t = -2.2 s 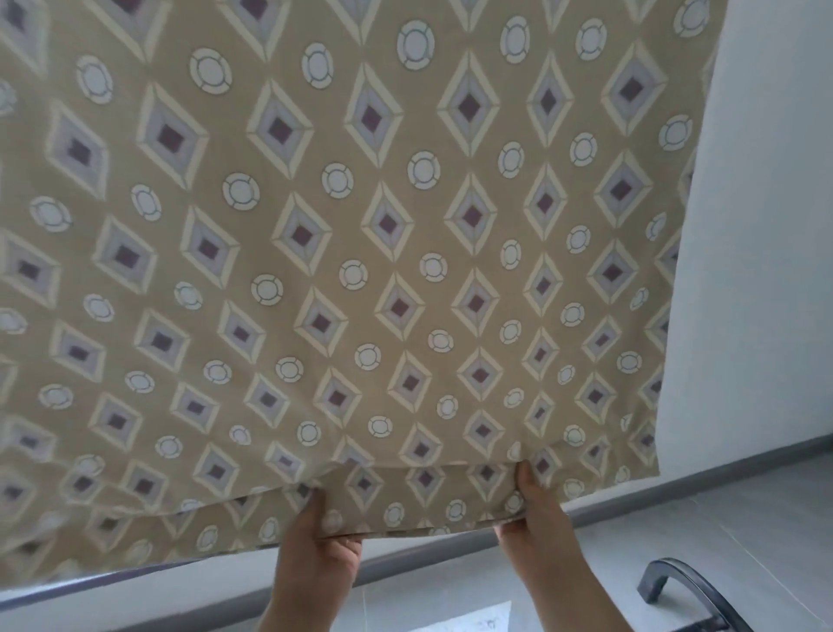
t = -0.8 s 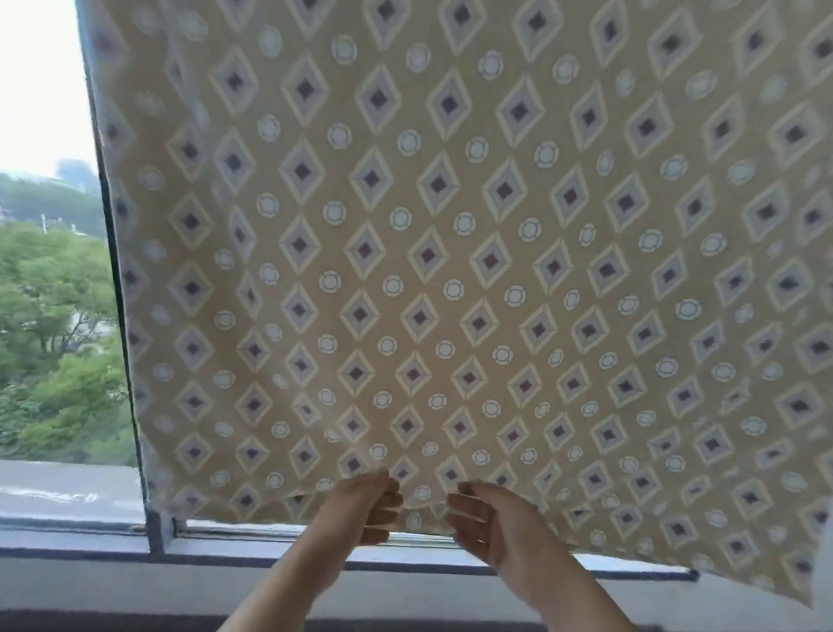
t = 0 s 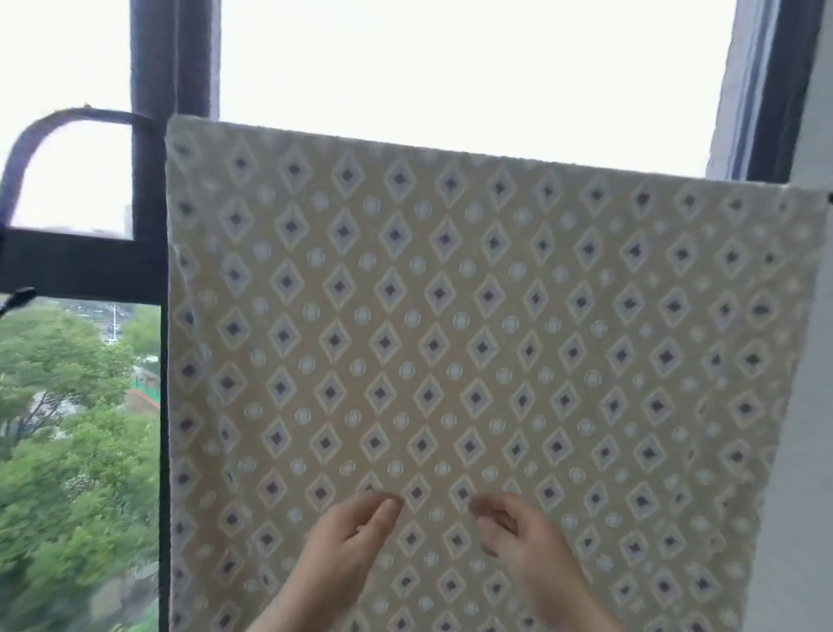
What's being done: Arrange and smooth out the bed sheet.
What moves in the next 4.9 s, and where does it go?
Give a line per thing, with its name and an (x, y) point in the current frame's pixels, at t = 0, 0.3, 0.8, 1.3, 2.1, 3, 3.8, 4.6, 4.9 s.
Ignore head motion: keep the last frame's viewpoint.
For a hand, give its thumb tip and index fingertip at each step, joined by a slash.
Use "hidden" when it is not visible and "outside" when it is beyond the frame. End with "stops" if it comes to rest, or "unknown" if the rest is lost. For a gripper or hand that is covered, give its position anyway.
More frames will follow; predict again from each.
beige diamond-patterned bed sheet: (475, 397) (475, 397) (475, 397) (475, 397) (665, 205) (680, 207) (672, 223) (557, 229) (531, 223)
left hand: (397, 499)/(410, 504) (539, 266)/(543, 280) outside (784, 109)/(801, 108) (761, 198)/(732, 202) (767, 217)/(733, 203) (630, 181)/(620, 180) (488, 179)/(456, 170) (481, 174)/(449, 170)
right hand: (478, 524)/(469, 505) (618, 321)/(608, 298) outside outside (788, 198)/(778, 205) (796, 213)/(819, 208) (788, 179)/(802, 195) (624, 187)/(655, 187) (618, 187)/(647, 190)

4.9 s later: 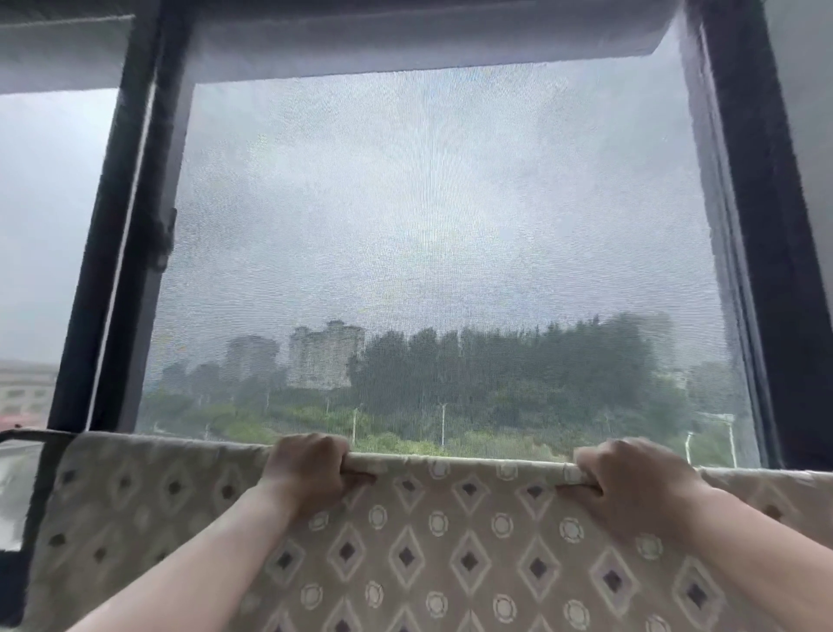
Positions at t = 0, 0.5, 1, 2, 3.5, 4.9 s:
beige diamond-patterned bed sheet: (436, 547) (383, 530) (350, 526) (260, 520) (265, 542) outside
left hand: (377, 468)/(342, 463) (365, 477)/(343, 471) (227, 451)/(202, 456) (129, 450)/(91, 450) (113, 449)/(103, 451) outside
right hand: (558, 482)/(602, 486) (387, 466)/(407, 469) (387, 468)/(421, 475) (187, 460)/(227, 454) (144, 451)/(166, 454) outside/(1, 513)

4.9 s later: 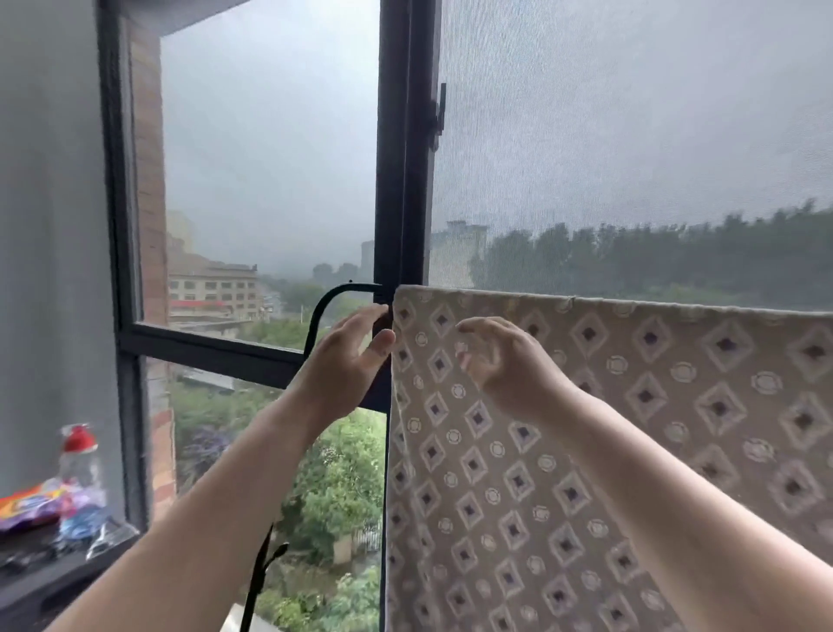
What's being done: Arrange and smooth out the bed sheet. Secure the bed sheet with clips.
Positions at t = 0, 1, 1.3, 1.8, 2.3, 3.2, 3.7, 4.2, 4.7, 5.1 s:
metal clothes clip: hidden hidden hidden (13, 562) (13, 562) (13, 562) (12, 596) outside (95, 487) (148, 494)
metal clothes clip: hidden hidden hidden (52, 546) (52, 546) (52, 546) (54, 545) (53, 529) (146, 478) (163, 457)
right hand: (460, 350)/(453, 320) outside outside outside outside (46, 531)/(49, 525) (41, 553)/(58, 546) (52, 523)/(57, 521) (147, 487)/(160, 468) unknown

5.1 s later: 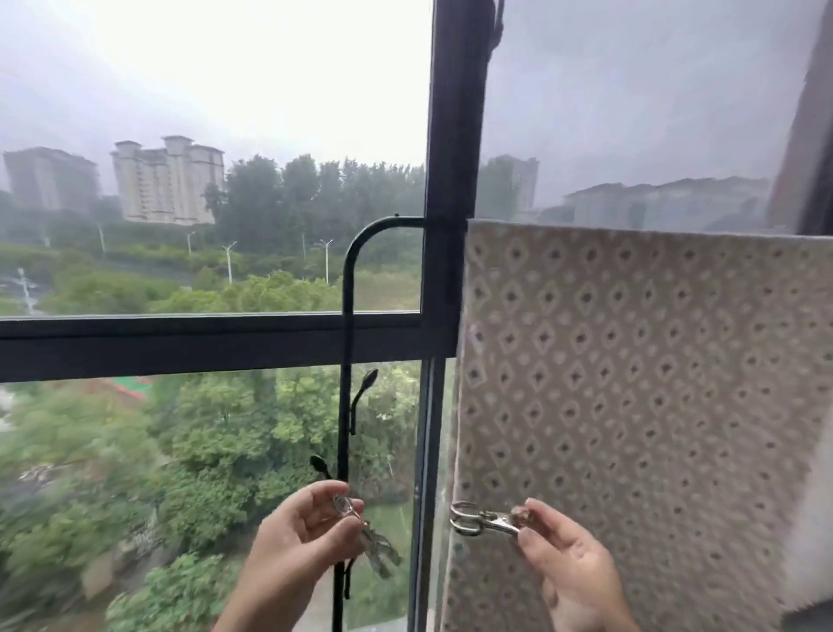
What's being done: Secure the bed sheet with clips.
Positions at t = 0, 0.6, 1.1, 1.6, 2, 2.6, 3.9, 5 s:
beige diamond-patterned bed sheet: (638, 424) (638, 424) (638, 424) (589, 276) (569, 275) (559, 277) (547, 312) (547, 312)
metal clothes clip: (367, 537) (549, 310) (476, 186) (472, 209) (469, 222) (470, 223) (804, 220) outside
metal clothes clip: (310, 494) (742, 310) (596, 194) (552, 176) (530, 192) (509, 216) (637, 188) hidden
left hand: (371, 566)/(351, 501) (581, 280)/(553, 254) (511, 177)/(508, 173) (482, 228)/(475, 222) (481, 226)/(475, 221) (479, 225)/(477, 219) outside/(777, 194) outside

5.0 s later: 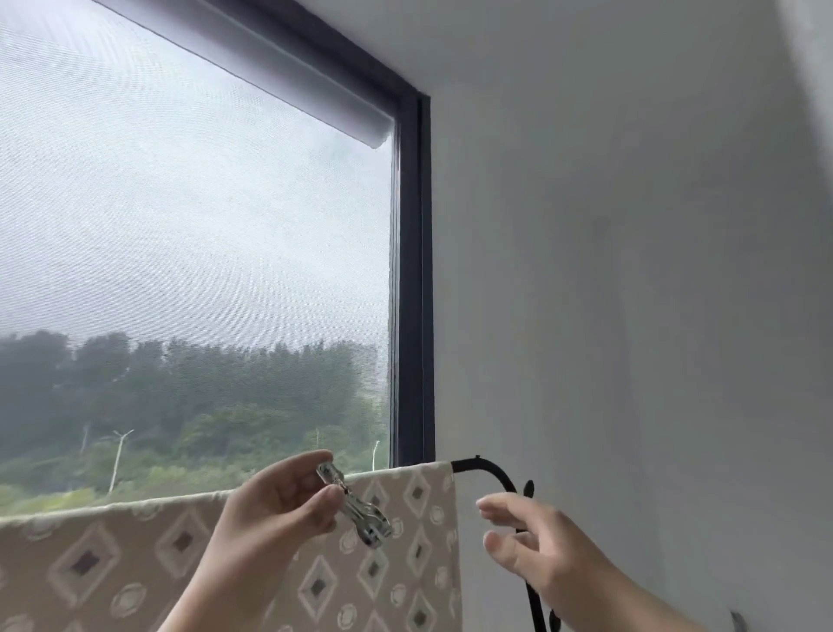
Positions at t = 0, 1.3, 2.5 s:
beige diamond-patterned bed sheet: (195, 554) (195, 554) (421, 507)
metal clothes clip: (354, 506) (437, 439) (447, 460)
left hand: (366, 540)/(340, 464) (443, 419)/(435, 412) (433, 470)/(433, 475)
right hand: (484, 535)/(472, 502) (476, 466)/(474, 466) (480, 468)/(484, 467)

